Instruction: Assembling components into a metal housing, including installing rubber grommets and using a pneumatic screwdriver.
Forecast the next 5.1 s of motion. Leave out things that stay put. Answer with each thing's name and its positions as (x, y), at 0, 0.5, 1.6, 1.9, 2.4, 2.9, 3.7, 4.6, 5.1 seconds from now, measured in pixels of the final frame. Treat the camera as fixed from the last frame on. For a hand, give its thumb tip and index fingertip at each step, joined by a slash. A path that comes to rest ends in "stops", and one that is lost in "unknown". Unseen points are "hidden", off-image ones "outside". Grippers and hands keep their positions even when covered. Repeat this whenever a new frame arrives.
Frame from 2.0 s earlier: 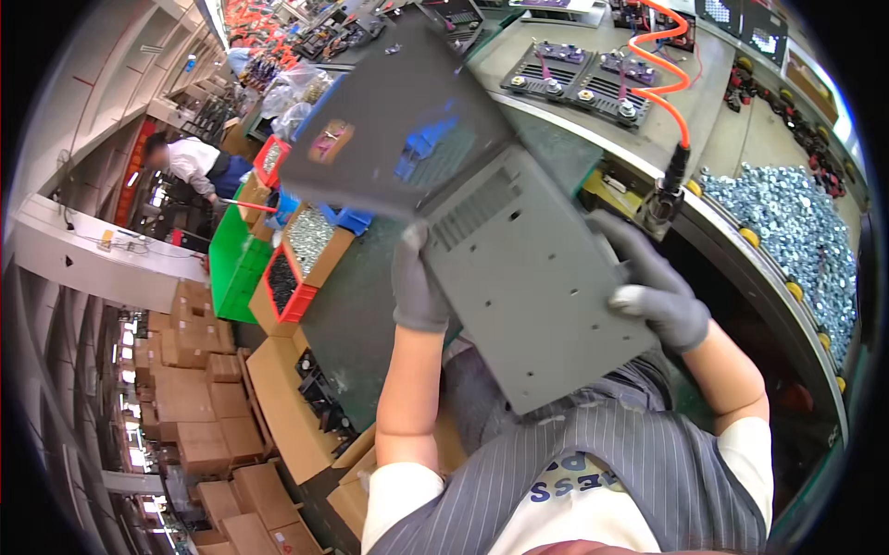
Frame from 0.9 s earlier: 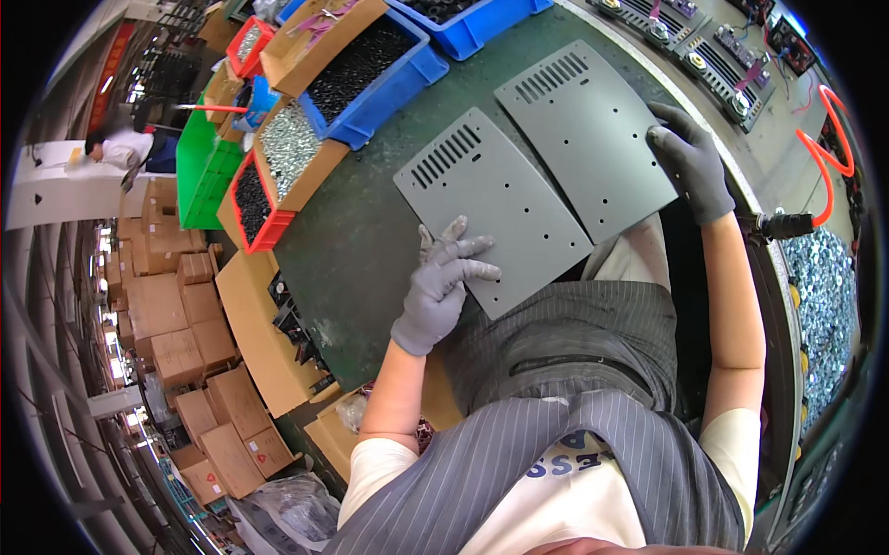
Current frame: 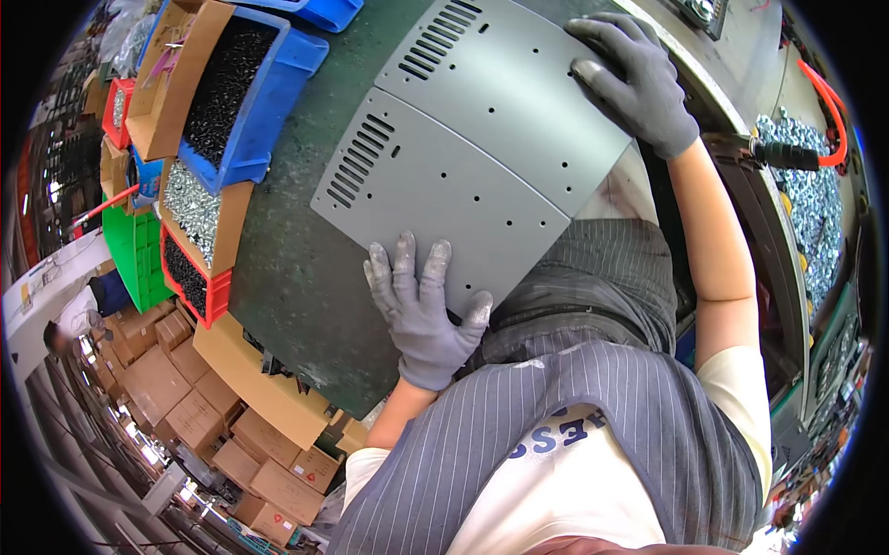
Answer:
gray vented metal plate: (514, 94) (502, 98) (508, 82) (508, 82) (508, 82) (508, 82) (508, 82) (508, 76) (508, 72)
gray vented metal plate: (438, 201) (433, 195) (440, 191) (440, 191) (440, 191) (440, 191) (439, 186) (443, 182) (443, 177)
left hand: (491, 293)/(443, 245) (508, 296)/(472, 237) (536, 295)/(513, 238) (536, 293)/(513, 239) (537, 294)/(515, 239) (538, 290)/(518, 238) (526, 295)/(499, 233) (468, 174)/(409, 110) (445, 171)/(412, 116)
right hand: (587, 64)/(578, 21) (590, 64)/(581, 23) outside outside outside outside (319, 38)/(299, 26) (518, 160)/(481, 63) (540, 94)/(503, 67)

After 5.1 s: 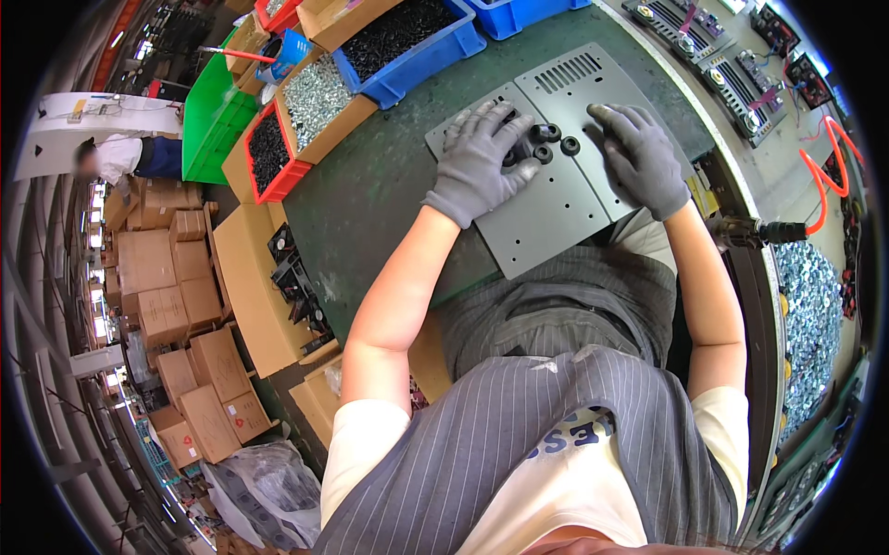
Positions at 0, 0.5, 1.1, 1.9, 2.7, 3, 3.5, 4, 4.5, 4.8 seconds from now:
pneumatic screwdriver: (743, 232) (743, 232) (743, 232) (743, 232) (746, 238) (754, 228) (765, 92) (748, 76) (744, 103) (743, 101)
black rubber grommet: hidden hidden hidden hidden (491, 126) (509, 118) stops
left hand: (530, 168)/(527, 117) (526, 171)/(523, 149) (515, 166)/(497, 143) (502, 136)/(499, 127) (499, 145)/(496, 126) (475, 205)/(464, 166) (523, 287)/(535, 251) (527, 283)/(538, 251) (405, 163)/(407, 145) (340, 108)/(330, 91)
right hand: (618, 138)/(600, 110) (586, 79)/(584, 70) (552, 145)/(543, 122) (689, 250)/(678, 235) (737, 247)/(747, 227) (749, 233)/(765, 219) (746, 81)/(752, 65) (710, 81)/(720, 55) (725, 92)/(732, 71) (731, 91)/(736, 74)

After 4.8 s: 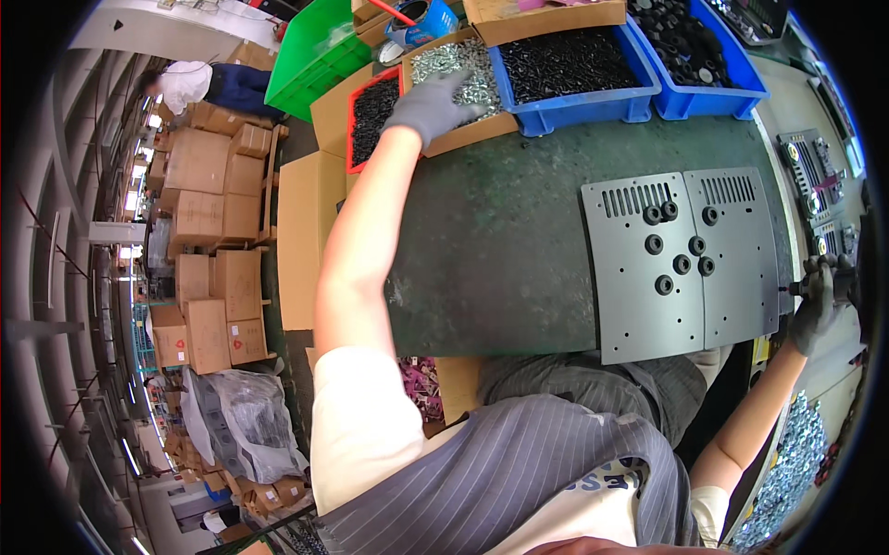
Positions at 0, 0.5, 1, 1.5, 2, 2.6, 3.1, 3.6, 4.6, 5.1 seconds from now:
pneumatic screwdriver: (831, 282) (830, 281) (832, 270) (833, 271) (842, 268) (783, 373) (798, 466) (811, 353) (695, 140) (616, 124)
black rubber grommet: (651, 215) (651, 215) (651, 215) (651, 215) (651, 215) (651, 215) (651, 215) (651, 215) (596, 205) (596, 204)
handful of silver screws: hidden (457, 95) (436, 84) (465, 99) (508, 198) (656, 323) (648, 320) (624, 315) hidden hidden
left hand: (476, 105)/(470, 80) (463, 82)/(470, 77) (432, 64)/(445, 60) (451, 79)/(456, 74) (502, 162)/(523, 161) (677, 280)/(687, 298) (668, 282)/(679, 299) (646, 289)/(658, 303) (600, 214)/(600, 187) (610, 216)/(600, 197)
right hand: (827, 267)/(837, 252) (829, 268)/(838, 250) (826, 258)/(836, 239) (826, 247)/(821, 243) (844, 252)/(843, 237) (788, 360)/(808, 298) (756, 395)/(789, 343) (819, 353)/(822, 286) (683, 141)/(675, 99) (592, 143)/(591, 119)

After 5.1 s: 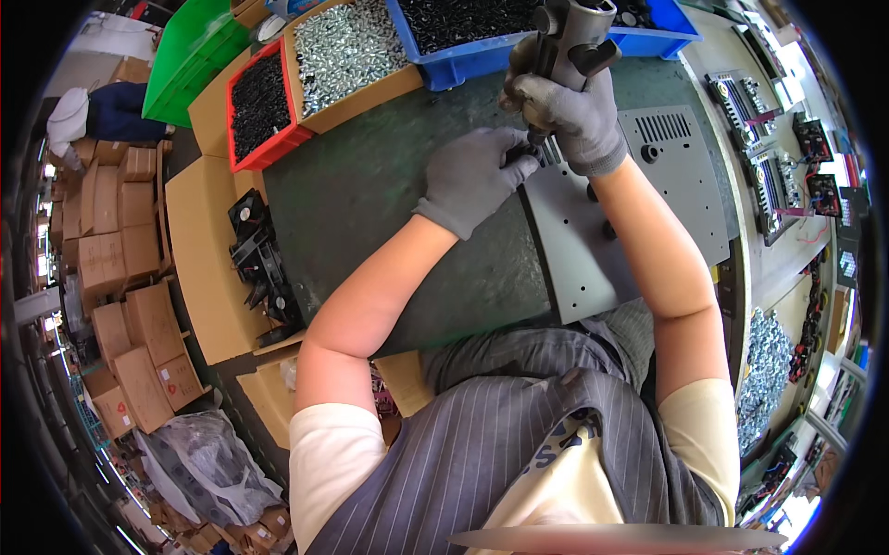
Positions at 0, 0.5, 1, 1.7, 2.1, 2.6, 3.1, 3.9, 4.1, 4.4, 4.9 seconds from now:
pneumatic screwdriver: (569, 55) (623, 65) (689, 99) (769, 263) (771, 181) (723, 86) (678, 61) (792, 215) (792, 244) (792, 242) (786, 165)
black rubber grommet: (613, 156) (613, 156) (613, 156) (613, 156) (613, 156) (602, 134) (616, 136) stops
handful of silver screws: hidden (459, 148) (496, 205) (569, 243) (567, 223) (563, 199) (560, 177) (591, 219) (598, 223) (608, 237) (595, 199)
left hand: (537, 165)/(521, 146) (463, 128)/(480, 115) (497, 162)/(517, 159) (582, 187)/(599, 211) (630, 181)/(615, 176) (612, 145)/(601, 126) (584, 143)/(584, 132) (602, 155)/(601, 204) (609, 161)/(609, 208) (636, 175)/(631, 224) (643, 157)/(634, 133)
right hand: (523, 84)/(517, 59) (563, 97)/(558, 35) (683, 116)/(639, 41) (746, 281)/(768, 216) (780, 177)/(767, 137) (694, 79)/(692, 56) (637, 69)/(634, 53) (784, 223)/(787, 158) (777, 251)/(785, 183) (796, 252)/(799, 194) (781, 156)/(774, 123)

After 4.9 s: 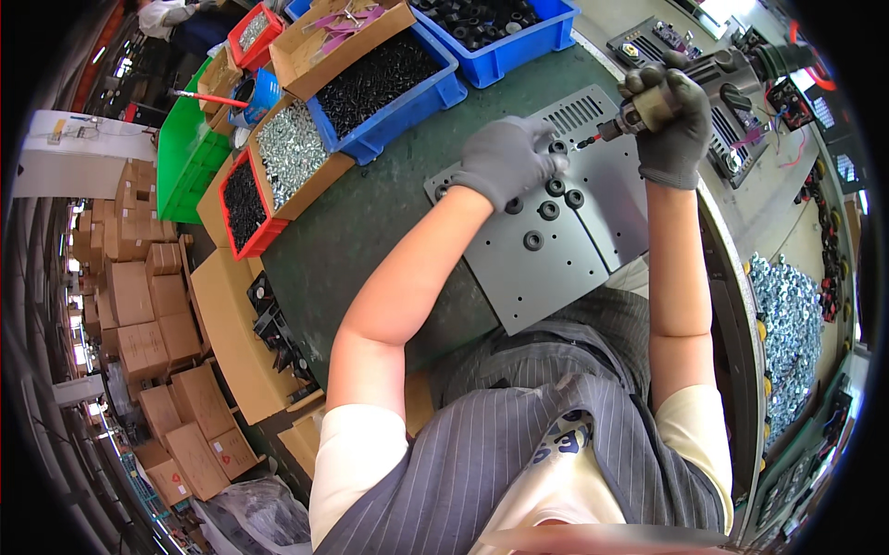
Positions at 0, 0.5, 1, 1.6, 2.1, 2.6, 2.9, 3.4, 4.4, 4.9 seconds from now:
pneumatic screwdriver: (694, 90) (589, 40) (552, 38) (610, 68) (692, 192) (723, 142) (726, 91) (654, 26) (698, 46) (707, 177)
black rubber grommet: (558, 148) (541, 133) stops
black rubber grommet: (554, 187) (554, 187) (554, 187) (554, 187) (554, 187) (552, 185) (574, 121) (608, 110) (606, 108) (600, 100)
handful of silver screws: (506, 216) (491, 189) (478, 166) (472, 227) (517, 245) hidden hidden hidden hidden (479, 139)
left hand: (558, 156)/(547, 137) (545, 142)/(535, 129) (490, 135)/(492, 126) (480, 184)/(495, 174) (517, 197)/(546, 209) (555, 194)/(545, 175) (581, 130)/(572, 116) (617, 114)/(605, 102) (605, 107)/(594, 93) (480, 107)/(492, 99)
right hand: (681, 85)/(665, 54) (555, 48)/(557, 32) (520, 62)/(519, 48) (592, 80)/(566, 40) (677, 205)/(665, 136) (725, 142)/(710, 98) (708, 82)/(700, 56) (623, 33)/(625, 21) (672, 45)/(665, 13) (690, 194)/(676, 128)

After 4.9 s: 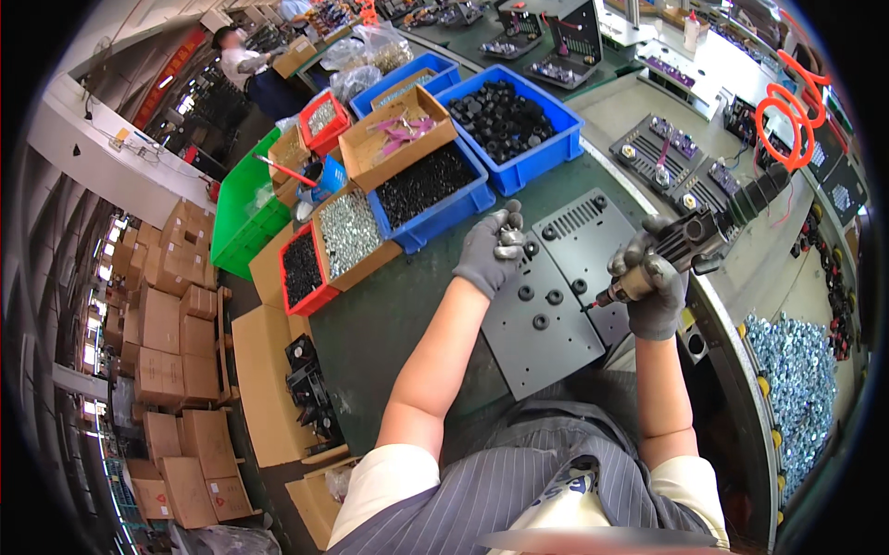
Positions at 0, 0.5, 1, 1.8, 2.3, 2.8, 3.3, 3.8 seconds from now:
pneumatic screwdriver: (674, 250) (670, 284) (660, 302) (738, 284) (730, 245) (720, 227) (719, 271) (675, 308)
black rubber grommet: (579, 286) (579, 286) (579, 286) (581, 282) (661, 289) (663, 288) hidden hidden
handful of silver screws: (503, 239) (514, 319) (538, 349) hidden hidden (605, 277) (546, 323) (547, 348)
left hand: (504, 212)/(514, 205) (513, 291)/(529, 280) (546, 319)/(564, 315) (590, 291)/(583, 274) (669, 296)/(664, 281) (617, 250)/(622, 246) (561, 290)/(575, 286) (559, 313)/(581, 313)
right hand: (658, 266)/(649, 215) (666, 296)/(651, 228) (670, 312)/(659, 247) (753, 281)/(738, 243) (719, 243)/(718, 212) (692, 236)/(691, 212) (723, 281)/(710, 221) (680, 321)/(675, 249)

